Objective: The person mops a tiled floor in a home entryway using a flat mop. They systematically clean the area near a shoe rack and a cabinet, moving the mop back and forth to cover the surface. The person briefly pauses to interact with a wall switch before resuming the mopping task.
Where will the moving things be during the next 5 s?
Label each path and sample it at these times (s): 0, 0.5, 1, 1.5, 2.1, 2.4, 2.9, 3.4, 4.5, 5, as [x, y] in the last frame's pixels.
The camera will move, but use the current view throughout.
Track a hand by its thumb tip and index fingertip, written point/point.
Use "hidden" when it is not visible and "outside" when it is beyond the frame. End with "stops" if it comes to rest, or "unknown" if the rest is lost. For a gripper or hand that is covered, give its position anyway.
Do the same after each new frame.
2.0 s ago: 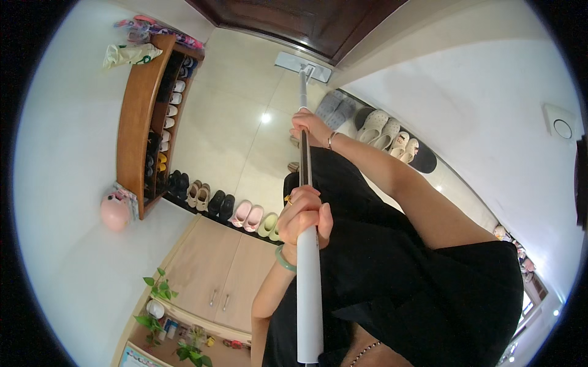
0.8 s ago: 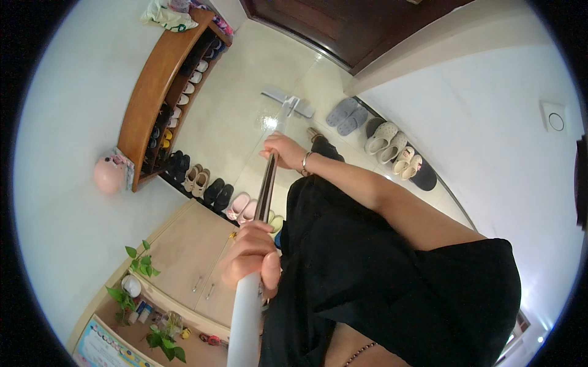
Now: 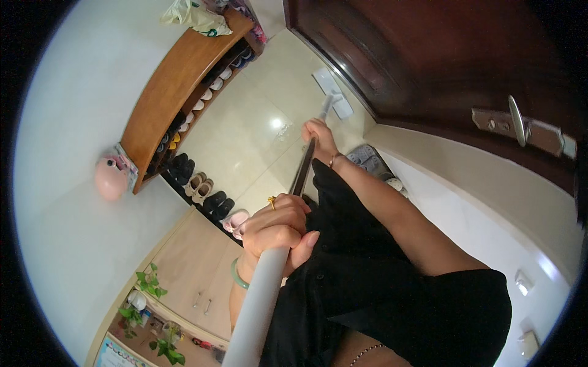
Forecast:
white flat mop with metal pole: [303, 170] [276, 107] [243, 168] [211, 186] [204, 225] [215, 244] [259, 291] [230, 244] [255, 261] [282, 304]
left hand: [320, 231]/[300, 239] [290, 131]/[275, 148] [240, 226]/[228, 242] [215, 233]/[204, 250] [205, 263]/[205, 273] [217, 286]/[223, 294] [259, 344]/[267, 346] [234, 287]/[239, 293] [263, 304]/[266, 310] [281, 356]/[288, 352]
right hand: [306, 135]/[311, 137] [274, 80]/[280, 81] [246, 129]/[255, 130] [211, 145]/[217, 145] [201, 189]/[202, 188] [215, 209]/[213, 211] [262, 255]/[262, 256] [226, 208]/[225, 209] [250, 222]/[248, 225] [282, 264]/[281, 263]

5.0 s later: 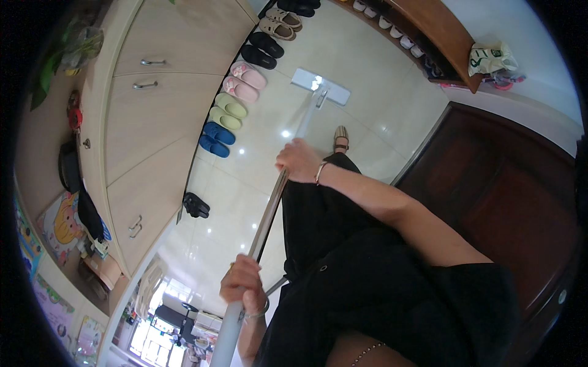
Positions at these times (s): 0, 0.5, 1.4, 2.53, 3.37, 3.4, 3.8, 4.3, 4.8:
white flat mop with metal pole: [270, 211] [322, 159] [364, 139] [342, 111] [266, 224] [275, 214] [355, 140] [253, 248] [349, 152]
left hand: [254, 295]/[251, 291] [316, 215]/[308, 225] [367, 188]/[360, 195] [344, 151]/[334, 163] [247, 299]/[247, 296] [253, 290]/[252, 288] [358, 187]/[349, 196] [233, 325]/[233, 322] [349, 206]/[340, 212]
right hand: [284, 169]/[284, 168] [330, 124]/[329, 122] [367, 110]/[365, 109] [350, 86]/[349, 85] [286, 178]/[286, 176] [292, 171]/[291, 169] [358, 108]/[357, 106] [262, 209]/[265, 206] [352, 118]/[349, 117]

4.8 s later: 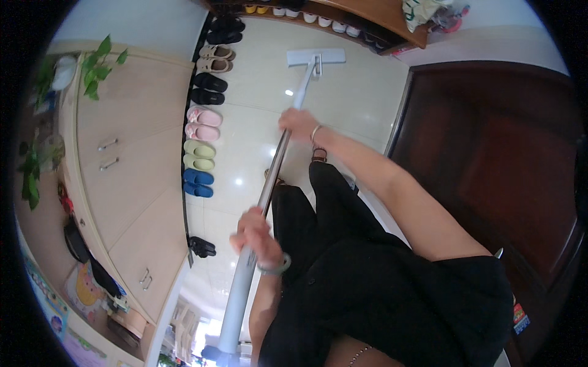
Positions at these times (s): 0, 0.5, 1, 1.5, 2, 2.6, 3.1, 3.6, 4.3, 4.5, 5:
white flat mop with metal pole: [275, 171] [322, 149] [248, 241] [246, 245] [358, 150] [370, 171] [343, 223] [279, 238] [262, 248] [281, 223] [249, 252]
left hand: [251, 232]/[254, 237] [324, 197]/[318, 208] [239, 314]/[236, 324] [233, 324]/[232, 323] [374, 193]/[366, 202] [392, 219]/[381, 229] [351, 273]/[341, 282] [275, 305]/[260, 312] [264, 326]/[255, 333] [288, 294]/[277, 305] [246, 312]/[243, 323]
right hand: [287, 131]/[284, 131] [323, 118]/[324, 120] [256, 194]/[256, 196] [259, 200]/[260, 200] [355, 121]/[352, 121] [365, 141]/[366, 140] [345, 182]/[348, 188] [289, 189]/[293, 195] [262, 203]/[272, 202] [282, 177]/[290, 177] [255, 215]/[261, 208]

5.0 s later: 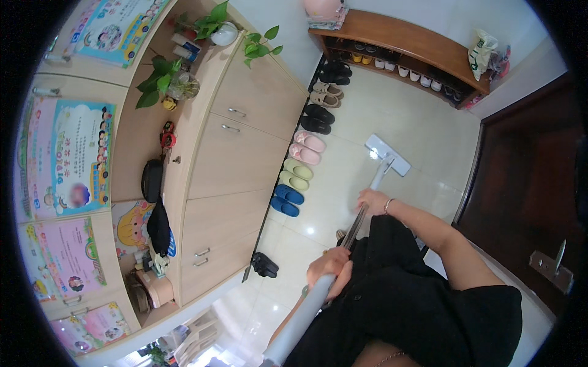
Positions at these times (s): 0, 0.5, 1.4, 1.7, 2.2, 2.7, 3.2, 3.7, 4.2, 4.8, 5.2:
white flat mop with metal pole: [355, 227] [295, 289] [347, 221] [303, 290] [355, 206] [304, 262] [304, 274] [335, 226] [285, 291] [365, 207] [288, 289]
left hand: [351, 261]/[342, 274] [274, 327]/[268, 333] [333, 255]/[328, 263] [279, 329]/[276, 335] [345, 237]/[338, 246] [279, 294]/[282, 302] [272, 314]/[274, 315] [317, 258]/[310, 264] [252, 328]/[257, 332] [347, 237]/[343, 243] [256, 324]/[258, 330]
right hand: [357, 212]/[363, 208] [311, 267]/[317, 264] [361, 196]/[360, 197] [321, 265]/[321, 263] [364, 182]/[362, 181] [322, 234]/[322, 233] [326, 247]/[328, 247] [351, 199]/[349, 198] [305, 269]/[308, 268] [377, 183]/[375, 183] [306, 264]/[307, 263]

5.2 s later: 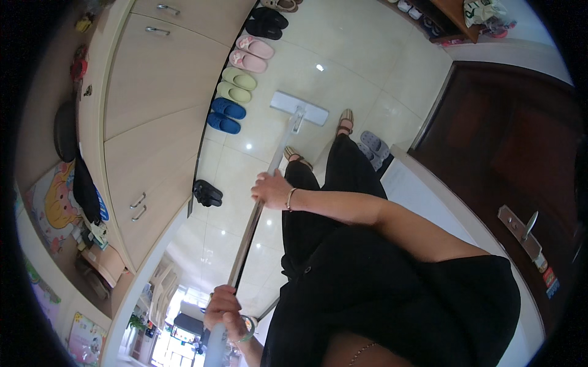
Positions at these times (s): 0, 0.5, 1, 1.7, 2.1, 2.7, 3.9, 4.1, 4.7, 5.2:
white flat mop with metal pole: [247, 240] [323, 136] [261, 179] [232, 242] [338, 113] [393, 138] [234, 232] [230, 243] [344, 161] [333, 199]
left hand: [229, 314]/[231, 316] [312, 186]/[308, 197] [234, 238]/[235, 249] [202, 314]/[208, 311] [327, 138]/[318, 148] [407, 163]/[402, 166] [219, 302]/[210, 307] [214, 315]/[209, 311] [336, 211]/[326, 219] [330, 257]/[318, 263]
right hand: [259, 197]/[260, 196] [335, 107]/[332, 106] [282, 137]/[280, 138] [251, 199]/[254, 199] [350, 96]/[347, 94] [386, 125]/[393, 125] [248, 188]/[252, 189] [246, 200]/[253, 199] [353, 130]/[354, 131] [343, 158]/[346, 161]

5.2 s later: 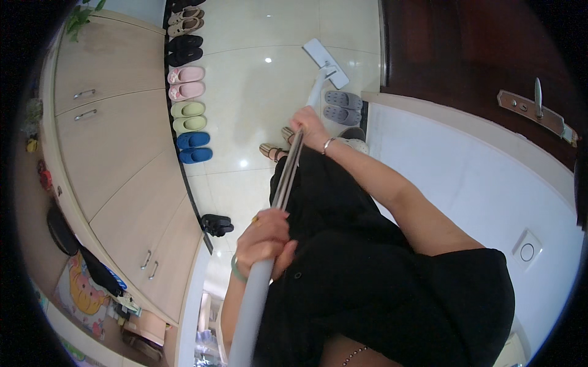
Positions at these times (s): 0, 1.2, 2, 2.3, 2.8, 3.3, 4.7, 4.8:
white flat mop with metal pole: [289, 172] [283, 142] [256, 312] [263, 300] [266, 211] [265, 315] [267, 309] [265, 307]
left hand: [296, 239]/[281, 252] [287, 201]/[282, 214] [260, 365]/[265, 361] [269, 359]/[271, 353] [275, 268]/[274, 280] [271, 364]/[276, 361] [273, 358]/[277, 355] [270, 358]/[272, 356]
right hand: [295, 127]/[298, 128] [281, 99]/[283, 99] [254, 273]/[257, 272] [264, 255]/[264, 253] [261, 161]/[261, 162] [259, 278]/[262, 276] [262, 268]/[263, 265] [263, 266]/[264, 263]

